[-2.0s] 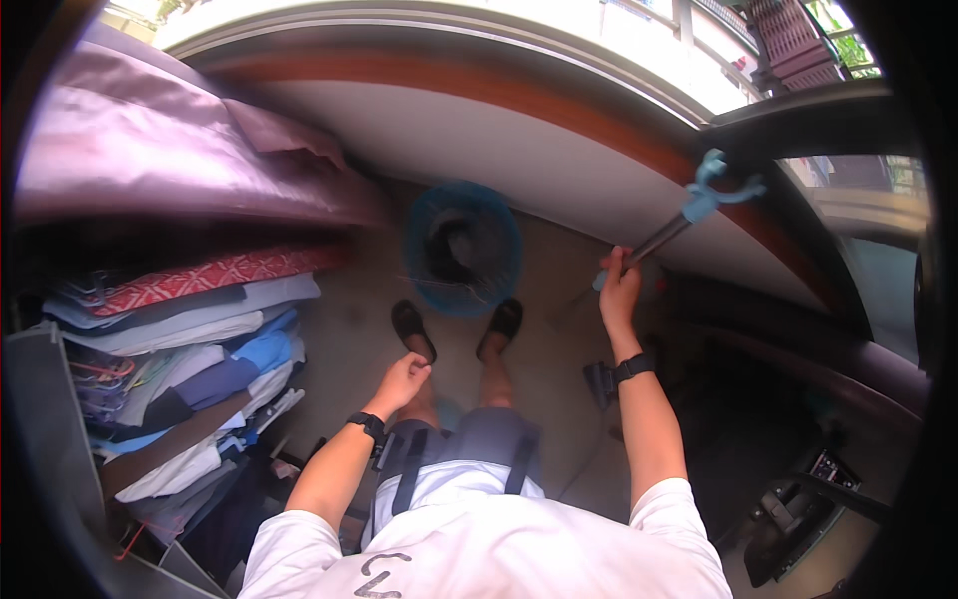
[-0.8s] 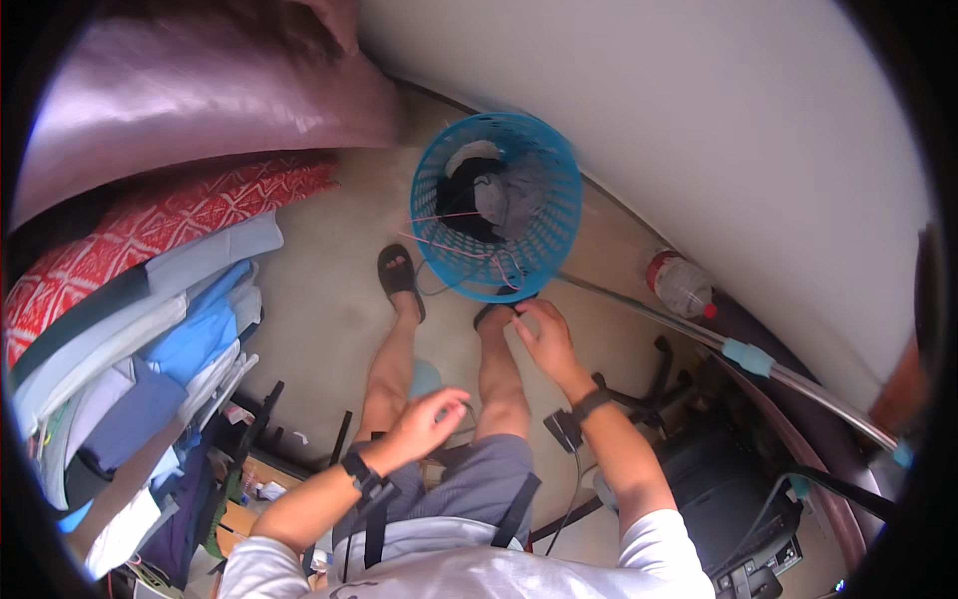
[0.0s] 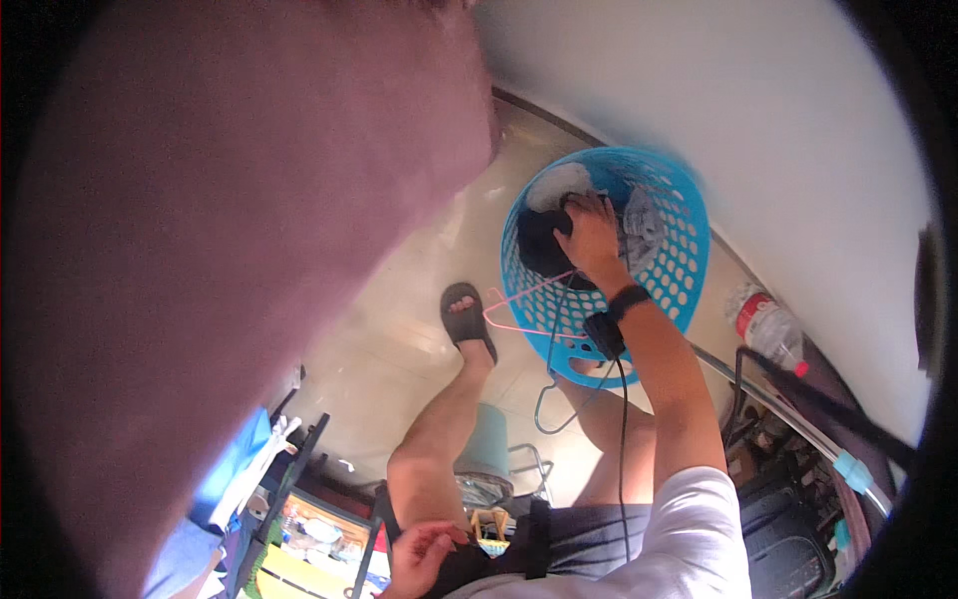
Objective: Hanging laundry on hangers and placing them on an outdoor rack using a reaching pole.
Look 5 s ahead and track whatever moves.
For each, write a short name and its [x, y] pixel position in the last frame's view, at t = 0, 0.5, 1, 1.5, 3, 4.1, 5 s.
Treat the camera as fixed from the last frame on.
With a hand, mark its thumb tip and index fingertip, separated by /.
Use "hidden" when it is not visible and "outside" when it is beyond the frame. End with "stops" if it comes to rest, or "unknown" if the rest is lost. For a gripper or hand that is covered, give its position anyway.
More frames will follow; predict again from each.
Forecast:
navy blue shirt: [551, 240] [705, 308] hidden hidden outside hidden hidden
teal hanger with metal hook: [560, 367] [560, 367] hidden hidden hidden [635, 513] hidden
left hand: [446, 533]/[450, 521] [458, 552]/[462, 531] outside/[584, 565] unknown
right hand: [568, 230]/[574, 203] [772, 399]/[769, 368] unknown

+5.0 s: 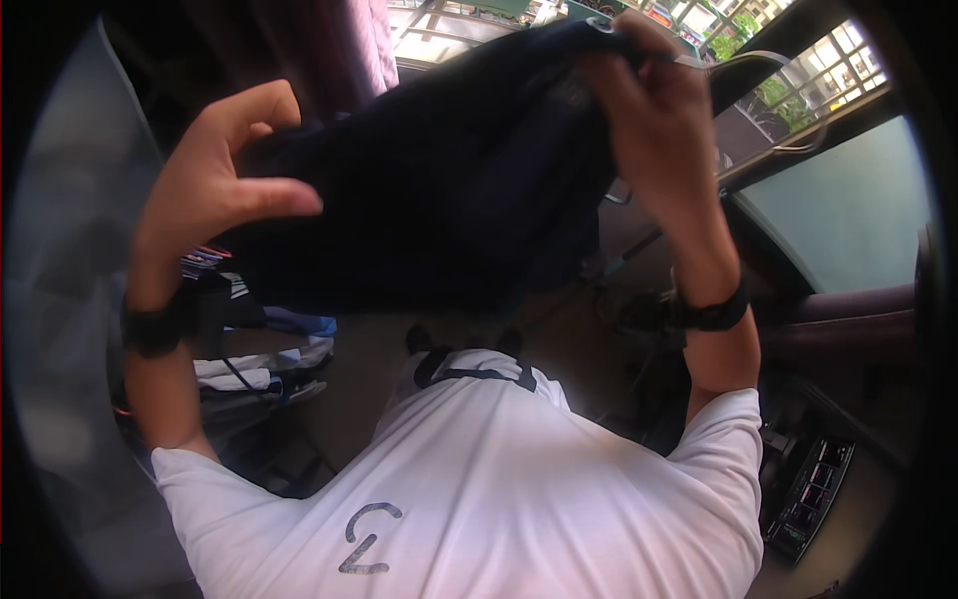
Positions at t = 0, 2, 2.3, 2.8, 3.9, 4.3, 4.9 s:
navy blue shirt: [442, 187] [329, 161] [590, 5] outside [433, 18] [669, 111] [735, 164]
teal hanger with metal hook: [681, 75] [705, 315] [541, 187] [671, 149] [733, 185] [550, 10] outside
left hand: [322, 171]/[306, 148] outside [580, 3]/outside [553, 127]/[523, 2] unknown
right hand: [580, 60]/[576, 57] [816, 239]/[791, 258] [468, 164]/[485, 169] [678, 89]/[704, 48] [856, 65]/[813, 7] [452, 47]/[456, 43] outside/[453, 16]

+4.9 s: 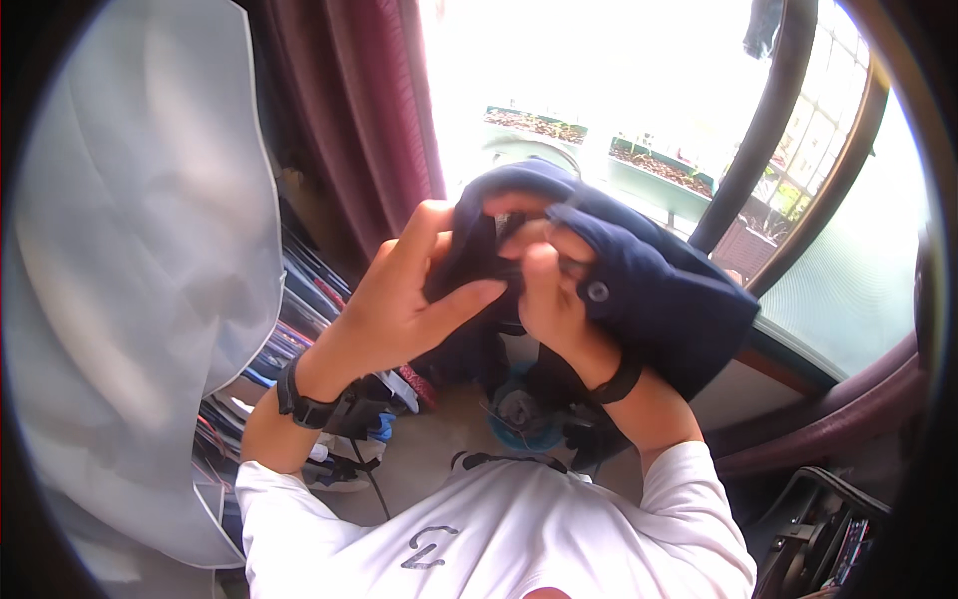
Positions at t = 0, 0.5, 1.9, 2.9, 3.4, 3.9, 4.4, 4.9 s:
navy blue shirt: [636, 292] [510, 336] [533, 329] [554, 323] [571, 329] [597, 355] [600, 356] [584, 331]
teal hanger with metal hook: [516, 210] [563, 220] [484, 260] [512, 313] [537, 337] [559, 359] [550, 342] [551, 335]
left hand: [491, 272]/[479, 212] [487, 272]/[552, 248] [497, 289]/[504, 292] [541, 364]/[542, 361] [545, 384]/[538, 376] [541, 391]/[542, 377] [541, 382]/[538, 374] [551, 368]/[549, 367]
right hand: [538, 245]/[511, 235] [583, 223]/[615, 216] [562, 400]/[575, 385] [545, 394]/[557, 384] [554, 393]/[565, 383] [557, 403]/[568, 390] [549, 393]/[563, 377] [562, 377]/[568, 364]

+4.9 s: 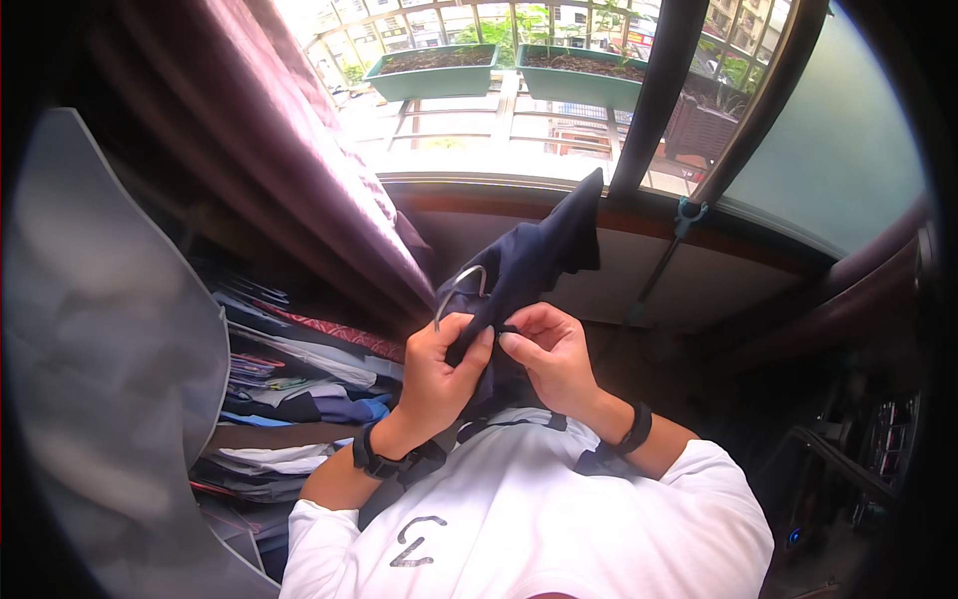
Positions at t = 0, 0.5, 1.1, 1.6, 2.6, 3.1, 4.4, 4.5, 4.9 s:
metal reaching pole with blue fork: [636, 311] [636, 311] [636, 311] [636, 311] [674, 255] [585, 256] outside hidden hidden
navy blue shirt: [516, 277] [515, 284] [449, 359] [460, 353] [585, 239] [467, 146] hidden hidden hidden
teal hanger with metal hook: [479, 292] [475, 283] [493, 306] [495, 286] [543, 169] [545, 76] hidden hidden hidden
left hand: [488, 331]/[487, 329] [491, 324]/[493, 324] [446, 311]/[421, 300] [418, 273]/[413, 283] [461, 215]/[432, 190] [459, 155]/[425, 137] outside unknown
right hand: [505, 337]/[508, 320] [521, 342]/[531, 316] [531, 323]/[536, 284] [549, 275]/[557, 256] [653, 263]/[659, 262] [556, 272]/[573, 287] [531, 276]/[530, 281] [544, 274]/[540, 280] [586, 284]/[583, 293]

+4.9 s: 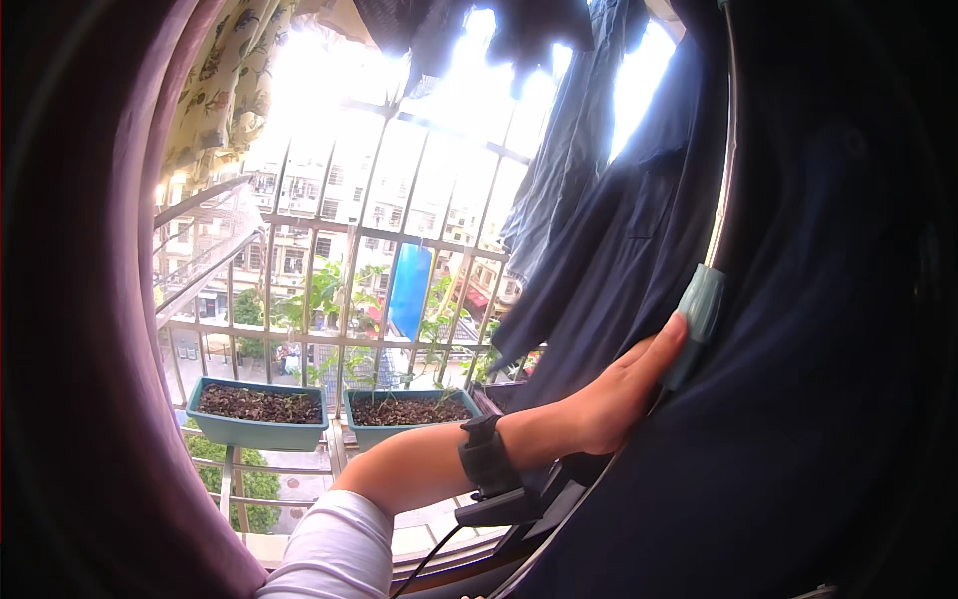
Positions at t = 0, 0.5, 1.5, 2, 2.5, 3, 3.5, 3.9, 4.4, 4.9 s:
metal reaching pole with blue fork: [696, 314] [525, 538] [610, 182] [624, 146] [631, 136] [642, 118] [592, 183] [538, 273] [586, 565] outside
navy blue shirt: [704, 374] [658, 268] [631, 81] [633, 71] [658, 100] [663, 121] [638, 125] [638, 125] hidden hidden
left hand: [668, 318]/[704, 353] [565, 308]/[554, 297] [326, 545]/[324, 542] unknown
right hand: outside [488, 575]/[491, 574] [577, 263]/[573, 279] [631, 191]/[604, 189] [624, 197]/[606, 209] [622, 159]/[612, 173] [489, 382]/[488, 389] outside [593, 593]/[573, 558] [543, 587]/outside

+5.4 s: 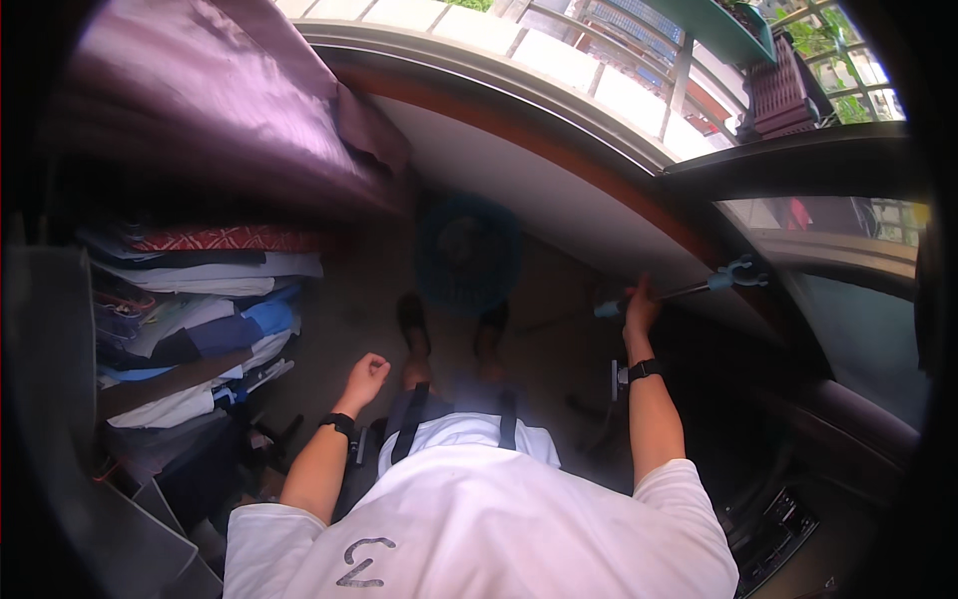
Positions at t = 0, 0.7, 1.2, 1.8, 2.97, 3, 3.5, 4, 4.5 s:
gray shorts: hidden [481, 260] [486, 260] [483, 285] [264, 340] [254, 328] [287, 230] [309, 319] [285, 363]
left hand: [389, 362]/[385, 361] [426, 420]/[425, 415] [406, 394]/[407, 389] [481, 363]/[468, 330] [189, 267]/[172, 244] [183, 261]/[164, 236] [153, 251]/[143, 230] [213, 362]/[211, 344] [222, 424]/[224, 417]
right hand: [642, 272]/[639, 278] [500, 277]/[502, 270] [501, 257]/[505, 251] [521, 324]/[516, 319] unknown

